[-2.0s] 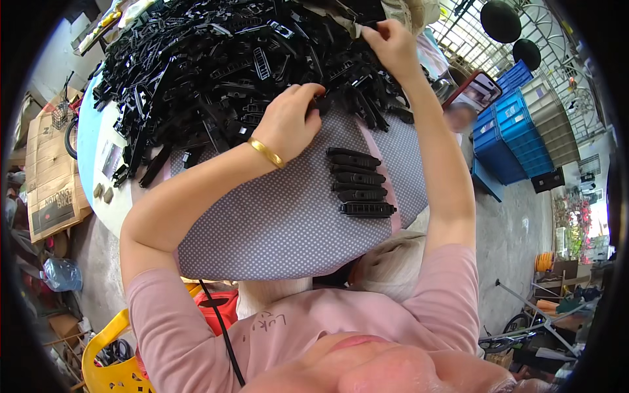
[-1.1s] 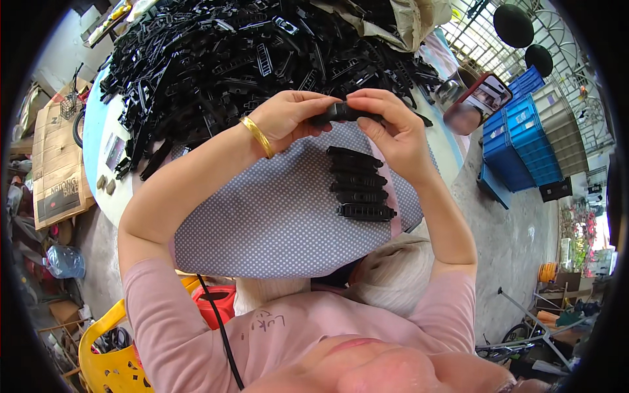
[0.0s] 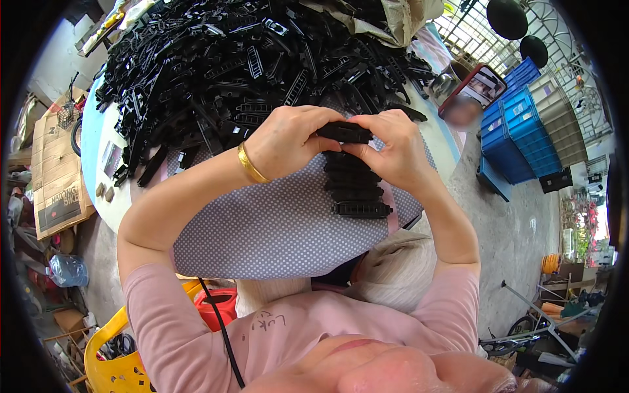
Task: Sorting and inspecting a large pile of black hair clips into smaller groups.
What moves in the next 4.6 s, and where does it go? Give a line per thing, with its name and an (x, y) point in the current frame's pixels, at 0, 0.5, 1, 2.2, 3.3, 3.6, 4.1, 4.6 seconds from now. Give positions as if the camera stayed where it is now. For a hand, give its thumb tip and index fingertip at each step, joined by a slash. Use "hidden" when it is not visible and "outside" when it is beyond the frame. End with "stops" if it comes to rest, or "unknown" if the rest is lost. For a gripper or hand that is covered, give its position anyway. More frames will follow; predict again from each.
black hair clip: (362, 209) (362, 209) (362, 209) (362, 209) (362, 209) (372, 244) (368, 235) (368, 235)
black hair clip: (357, 196) (357, 196) (357, 196) (357, 196) (357, 196) (364, 233) stops
black hair clip: (354, 181) (354, 181) (354, 181) (354, 181) (354, 181) (358, 217) stops
black hair clip: (349, 164) (349, 164) (349, 164) (349, 164) (349, 164) (355, 199) stops
black hair clip: (344, 132) (337, 153) (342, 153) (342, 153) (342, 153) (351, 179) stops
black hair clip: hidden hidden (310, 100) (327, 111) (339, 135) (346, 161) (340, 169) (340, 169)
left hand: (331, 143)/(343, 119) (324, 126)/(320, 99) (310, 103)/(308, 83) (318, 89)/(321, 99) (333, 142)/(339, 123) (345, 166)/(339, 156) (326, 137)/(339, 121) (322, 143)/(329, 132)
right hand: (350, 150)/(350, 121) (355, 156)/(352, 145) (349, 42)/(334, 32) (335, 120)/(338, 97) (376, 122)/(377, 89) (360, 130)/(377, 91) (337, 89)/(324, 79) (329, 24)/(329, 8)

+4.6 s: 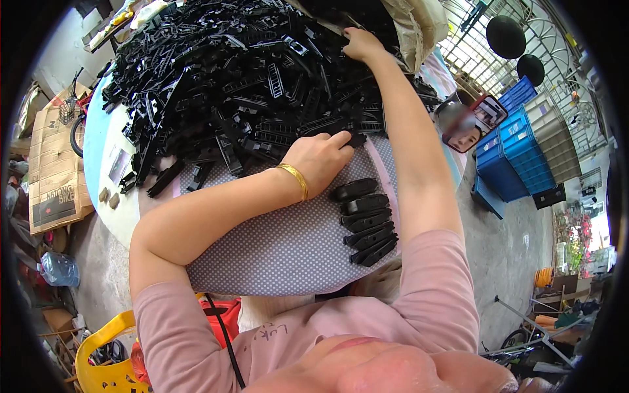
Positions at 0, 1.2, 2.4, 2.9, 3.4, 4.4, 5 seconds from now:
black hair clip: (354, 140) (354, 118) (363, 136) (371, 178) (366, 180) stops
black hair clip: hidden hidden hidden hidden (342, 140) (343, 103) (349, 109)
left hand: (335, 165)/(342, 154) (325, 127)/(333, 101) (343, 146)/(346, 119) (355, 179)/(355, 163) (332, 152)/(328, 137) (335, 117)/(330, 84) (333, 118)/(336, 88)
right hand: (343, 46)/(343, 30) (356, 124)/(349, 99) (370, 121)/(358, 102) (365, 54)/(362, 47) (366, 51)/(371, 38) (348, 119)/(347, 98) (346, 121)/(352, 98)

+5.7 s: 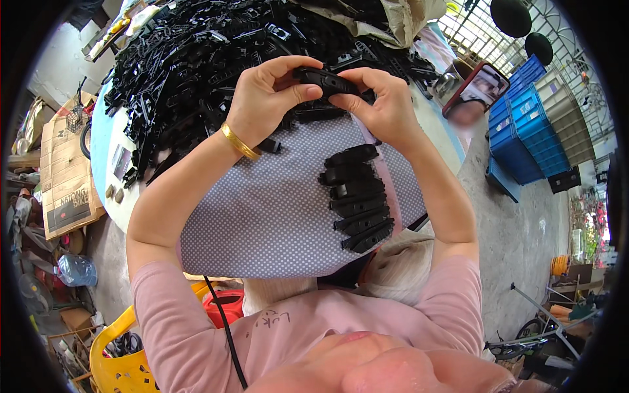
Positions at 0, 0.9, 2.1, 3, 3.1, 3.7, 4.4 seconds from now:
black hair clip: (327, 83) (337, 167) stops
black hair clip: hidden (321, 100) (316, 80) (316, 82) (316, 81) (318, 88) (337, 146)
left hand: (315, 90)/(318, 66) (334, 119)/(330, 96) (316, 95)/(319, 84) (305, 94)/(308, 77) (305, 93)/(308, 73) (310, 101)/(311, 79) (311, 129)/(327, 109)
right hand: (333, 103)/(338, 74) (328, 103)/(323, 84) (332, 89)/(323, 64) (317, 97)/(309, 64) (318, 97)/(312, 60) (325, 103)/(322, 77) (347, 130)/(353, 124)

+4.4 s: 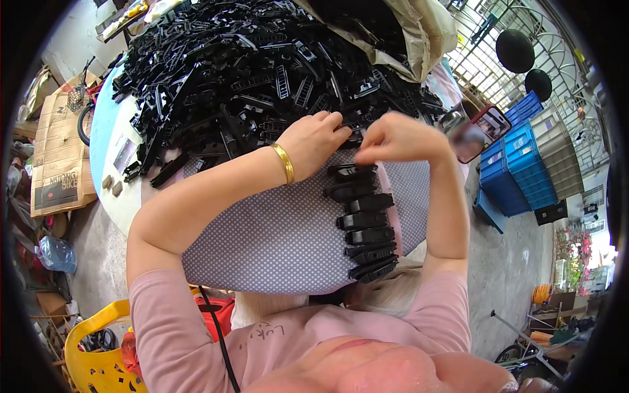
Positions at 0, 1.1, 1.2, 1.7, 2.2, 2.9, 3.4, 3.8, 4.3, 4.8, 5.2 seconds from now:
black hair clip: (352, 171) (361, 173) (361, 173) (361, 173) (361, 173) (361, 173) (361, 173) (361, 173) (361, 173) (382, 184) (385, 187)
black hair clip: (348, 139) (344, 76) (345, 74) (344, 89) (335, 97) (342, 99) (345, 100) (367, 175) (364, 161) (374, 175) (374, 175)
black hair clip: hidden hidden hidden hidden hidden hidden hidden (342, 112) (342, 116) (358, 149) (350, 140)
left hand: (327, 150)/(346, 133) (330, 95)/(334, 71) (328, 79)/(327, 66) (320, 77)/(330, 83) (316, 72)/(326, 89) (329, 107)/(335, 85) (345, 119)/(345, 100) (358, 181)/(363, 161) (350, 121)/(351, 113) (358, 162)/(359, 149) (354, 151)/(353, 135)
right hand: (364, 156)/(369, 151) (374, 69)/(374, 53) (364, 78)/(365, 59) (355, 86)/(349, 73) (347, 103)/(336, 86) (344, 117)/(345, 80) (360, 110)/(354, 92) (351, 122)/(349, 104) (380, 89)/(372, 78) (387, 47)/(383, 33) (380, 54)/(380, 51)

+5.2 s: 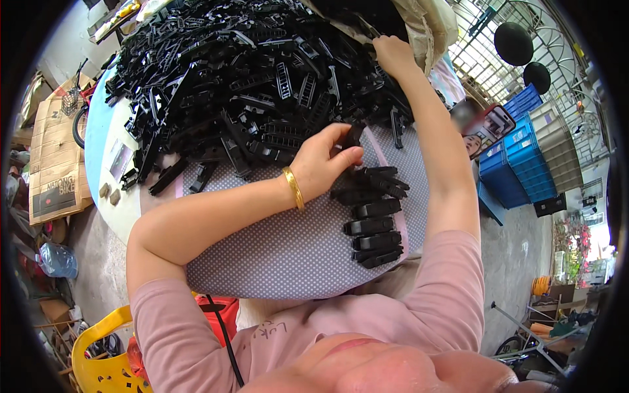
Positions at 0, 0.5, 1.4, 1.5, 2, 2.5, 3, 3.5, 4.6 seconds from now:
black hair clip: (351, 140) (344, 106) (344, 112) (353, 112) (354, 111) (359, 165) (364, 168) (349, 169) (349, 169)
black hair clip: hidden hidden hidden hidden hidden hidden (419, 106) (398, 109) (361, 128)
left hand: (356, 151)/(353, 134) (345, 123)/(344, 99) (343, 114)/(336, 93) (344, 111)/(339, 90) (350, 120)/(348, 97) (351, 176)/(351, 156) (356, 166)/(354, 158) (351, 141)/(345, 112) (344, 131)/(343, 115)
right hand: (379, 49)/(378, 45) (363, 107)/(355, 84) (349, 128)/(353, 98) (348, 126)/(360, 89) (358, 128)/(356, 111) (365, 55)/(374, 53) (396, 108)/(409, 104) (370, 117)/(378, 111) (348, 138)/(345, 111)

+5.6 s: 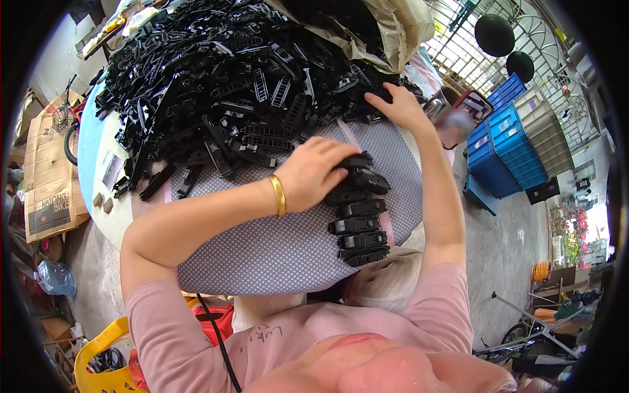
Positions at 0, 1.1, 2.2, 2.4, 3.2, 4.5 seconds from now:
black hair clip: (354, 161) (343, 189) (343, 189) (343, 189) (343, 189) hidden
black hair clip: hidden hidden (319, 111) (317, 113) (321, 112) (351, 168)
left hand: (342, 173)/(352, 149) (341, 170)/(355, 154) (326, 129)/(320, 107) (320, 130)/(317, 96) (326, 122)/(322, 102) (341, 179)/(346, 159)
right hand: (366, 99)/(384, 86) (364, 47)/(362, 42) (341, 125)/(325, 107) (335, 124)/(322, 109) (339, 121)/(332, 102) (392, 73)/(399, 73)

